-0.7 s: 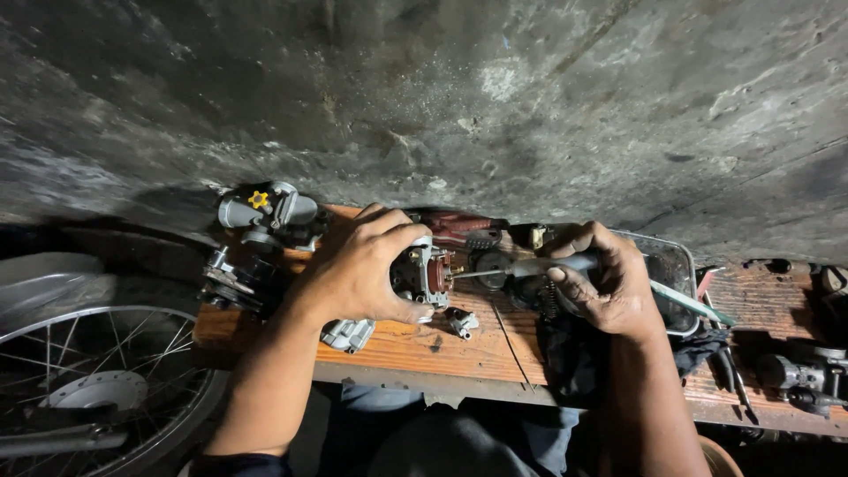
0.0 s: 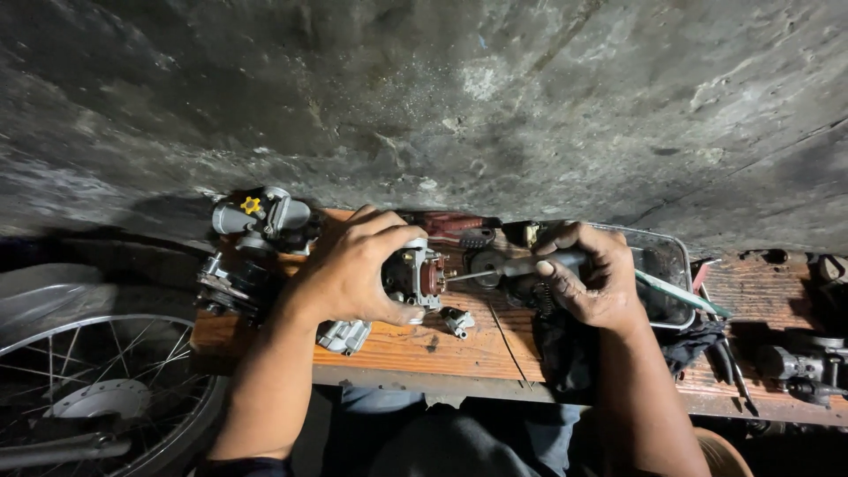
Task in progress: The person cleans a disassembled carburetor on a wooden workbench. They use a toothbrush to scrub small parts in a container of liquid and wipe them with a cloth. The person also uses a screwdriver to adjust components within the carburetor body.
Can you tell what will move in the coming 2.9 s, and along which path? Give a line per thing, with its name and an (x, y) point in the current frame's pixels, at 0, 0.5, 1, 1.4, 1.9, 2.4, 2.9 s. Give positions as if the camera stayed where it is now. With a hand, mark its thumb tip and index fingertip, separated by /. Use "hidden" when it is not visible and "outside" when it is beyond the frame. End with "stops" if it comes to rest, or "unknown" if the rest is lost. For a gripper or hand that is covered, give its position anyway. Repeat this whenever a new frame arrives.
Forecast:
open carburetor body with brown floats: (413, 276) (407, 273) (410, 273) (414, 275) (411, 274) (425, 289) (406, 276)
gray-handled screwdriver: (519, 266) (511, 270) (514, 272) (513, 271) (544, 256) (487, 254) (482, 252)
left hand: (422, 317)/(422, 240) (414, 314)/(416, 236) (417, 316)/(418, 238) (423, 319)/(418, 237) (411, 317)/(416, 238) (405, 321)/(426, 245) (387, 303)/(406, 229)
right hand: (540, 263)/(552, 258) (534, 274)/(542, 266) (529, 274)/(534, 273) (530, 270)/(539, 265) (563, 260)/(566, 260) (506, 276)/(512, 263) (506, 276)/(506, 252)

